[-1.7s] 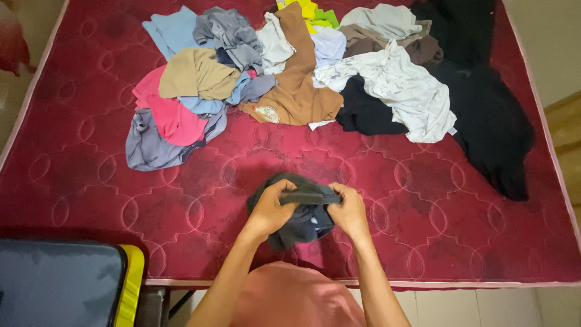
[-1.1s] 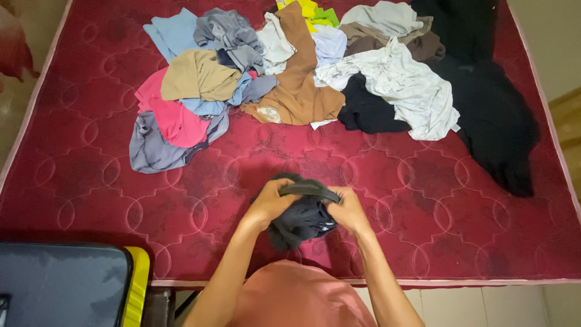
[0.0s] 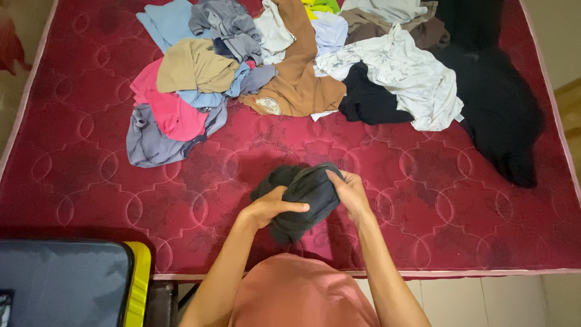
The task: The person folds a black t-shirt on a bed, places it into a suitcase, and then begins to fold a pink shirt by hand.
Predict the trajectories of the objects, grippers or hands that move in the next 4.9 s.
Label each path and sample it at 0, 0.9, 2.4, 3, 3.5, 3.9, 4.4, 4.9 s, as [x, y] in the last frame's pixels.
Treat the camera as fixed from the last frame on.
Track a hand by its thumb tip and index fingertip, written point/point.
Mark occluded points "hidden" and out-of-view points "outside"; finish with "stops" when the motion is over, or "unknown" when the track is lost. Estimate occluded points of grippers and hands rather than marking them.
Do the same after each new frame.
left hand: [306, 207]/[310, 197] [286, 171]/[294, 170] [254, 189]/[254, 173] [289, 180]/[292, 172] [288, 202]/[284, 188] [275, 186]/[278, 177] [290, 206]/[289, 191] [296, 196]/[296, 186]
right hand: [329, 172]/[321, 178] [326, 180]/[321, 180] [376, 158]/[370, 167] [340, 169]/[348, 163] [330, 181]/[326, 177] [332, 204]/[322, 179] [318, 196]/[321, 190] [312, 195]/[309, 189]

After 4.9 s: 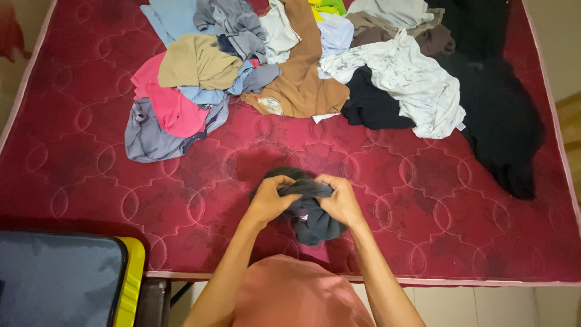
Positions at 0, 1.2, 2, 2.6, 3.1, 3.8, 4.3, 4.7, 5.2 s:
black t-shirt: [307, 207] [305, 205] [305, 204] [304, 204] [316, 191] [291, 200] [284, 203] [295, 208] [303, 204]
left hand: [299, 196]/[298, 186] [284, 193]/[288, 181] [291, 187]/[297, 183] [293, 181]/[296, 176] [285, 188]/[287, 182] [277, 176]/[282, 166] [266, 173]/[273, 168] [291, 189]/[278, 182] [288, 189]/[282, 193]
right hand: [314, 196]/[312, 189] [311, 202]/[308, 190] [315, 189]/[317, 174] [324, 181]/[313, 175] [364, 159]/[357, 162] [303, 197]/[302, 190] [302, 199]/[304, 196] [322, 181]/[323, 185] [340, 169]/[340, 171]

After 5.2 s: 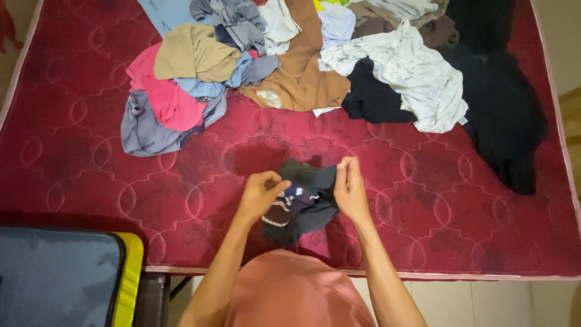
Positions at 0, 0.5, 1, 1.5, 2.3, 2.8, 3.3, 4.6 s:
black t-shirt: [302, 200] [304, 200] [305, 194] [293, 202] [295, 194] [294, 196] [292, 206] [290, 203]
left hand: [288, 184]/[281, 188] [300, 193]/[283, 194] [280, 182]/[281, 175] [283, 174]/[290, 180] [286, 179]/[288, 180] [286, 187]/[282, 175] [293, 187]/[282, 172] [300, 188]/[296, 185]
right hand: [341, 165]/[341, 167] [329, 170]/[327, 174] [361, 164]/[357, 168] [307, 190]/[314, 183] [325, 179]/[325, 177] [317, 182]/[318, 180] [321, 179]/[318, 183] [309, 188]/[304, 172]

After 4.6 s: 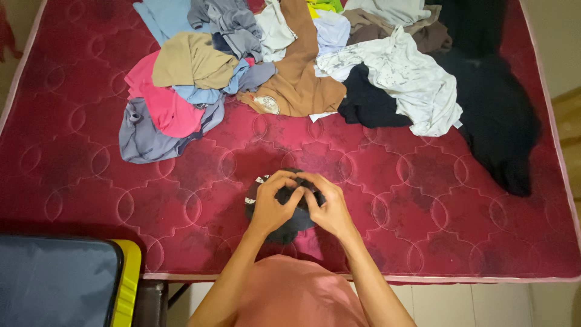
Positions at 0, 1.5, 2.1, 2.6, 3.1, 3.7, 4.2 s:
black t-shirt: [289, 205] [298, 208] [307, 208] [310, 196] [285, 182] [290, 184] [282, 168]
left hand: [299, 190]/[294, 187] [314, 198]/[311, 187] [307, 202]/[304, 193] [276, 200]/[273, 185] [237, 180]/[234, 168] [226, 166]/[225, 159] [208, 138]/[205, 134]
right hand: [307, 191]/[302, 175] [336, 180]/[336, 179] [335, 187]/[334, 189] [383, 170]/[381, 169] [419, 159]/[415, 161] [422, 166]/[426, 164] [402, 160]/[412, 149]

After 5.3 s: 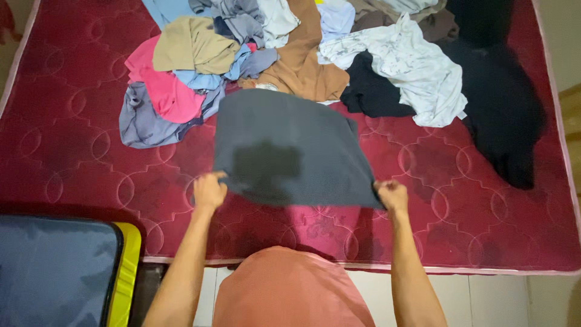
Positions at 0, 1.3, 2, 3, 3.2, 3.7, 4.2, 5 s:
black t-shirt: [290, 150] [277, 181] [278, 178] [271, 179] [275, 178] [279, 170] [290, 172] [288, 169]
left hand: [222, 184]/[225, 175] [284, 153]/[281, 134] [286, 150]/[293, 131] [282, 166]/[284, 156] [285, 166]/[289, 157] [289, 163]/[288, 156] [286, 165]/[283, 158] [222, 133]/[221, 128]
right hand: [376, 181]/[379, 186] [330, 157]/[341, 152] [317, 166]/[321, 165] [319, 177]/[316, 174] [315, 168]/[307, 175] [324, 158]/[332, 157] [373, 144]/[371, 135] [421, 128]/[421, 128]

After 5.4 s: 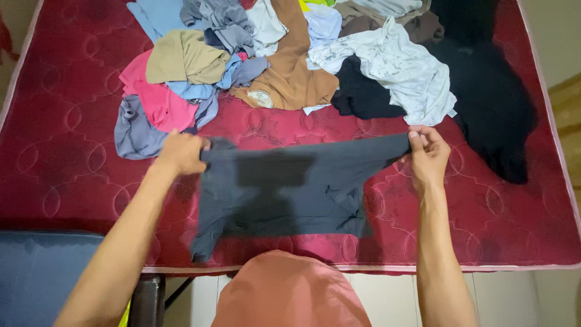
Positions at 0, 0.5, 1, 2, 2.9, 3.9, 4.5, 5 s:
black t-shirt: [286, 189] [286, 188] [290, 167] [285, 174] [285, 143] [302, 38] [296, 129] [292, 161]
left hand: [203, 167]/[204, 154] [203, 173]/[202, 167] [202, 121]/[196, 111] [220, 213]/[200, 199] [177, 124]/[179, 112] outside [208, 191]/[210, 176] [218, 236]/[211, 235]
right hand: [411, 132]/[410, 129] [421, 130]/[416, 125] [424, 109]/[420, 103] [356, 201]/[356, 200] [413, 134]/[410, 129] [503, 39]/[501, 33] [386, 185]/[383, 180] [378, 215]/[387, 219]

